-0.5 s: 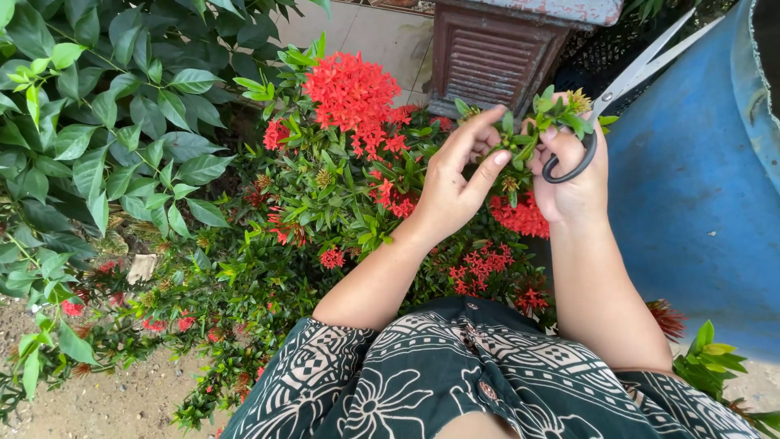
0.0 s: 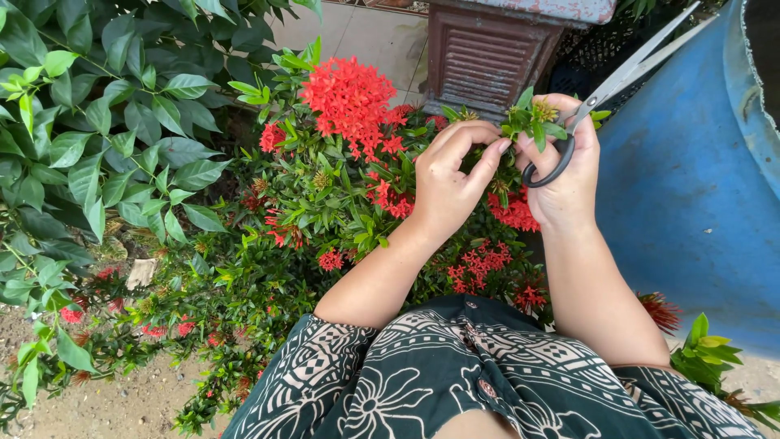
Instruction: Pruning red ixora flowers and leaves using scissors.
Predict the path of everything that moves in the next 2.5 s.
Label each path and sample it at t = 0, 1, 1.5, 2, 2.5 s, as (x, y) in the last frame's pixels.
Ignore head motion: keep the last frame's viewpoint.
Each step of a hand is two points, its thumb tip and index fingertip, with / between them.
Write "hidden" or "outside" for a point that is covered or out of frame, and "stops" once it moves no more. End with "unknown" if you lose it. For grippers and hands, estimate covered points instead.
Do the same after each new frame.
black-handled scissors: (589, 105) (602, 99) (610, 103) (572, 125) (584, 113)
leafy ixora sprigs with spent flower heads: (531, 121) (526, 122) (502, 105) (498, 101) (502, 99)
left hand: (505, 145)/(494, 138) (480, 135)/(485, 125) (495, 150)/(494, 140) (486, 144)/(483, 131) (482, 134)/(483, 124)
right hand: (521, 133)/(545, 102) (562, 115)/(563, 105) (552, 115)/(564, 90) (495, 137)/(536, 105) (511, 126)/(538, 99)

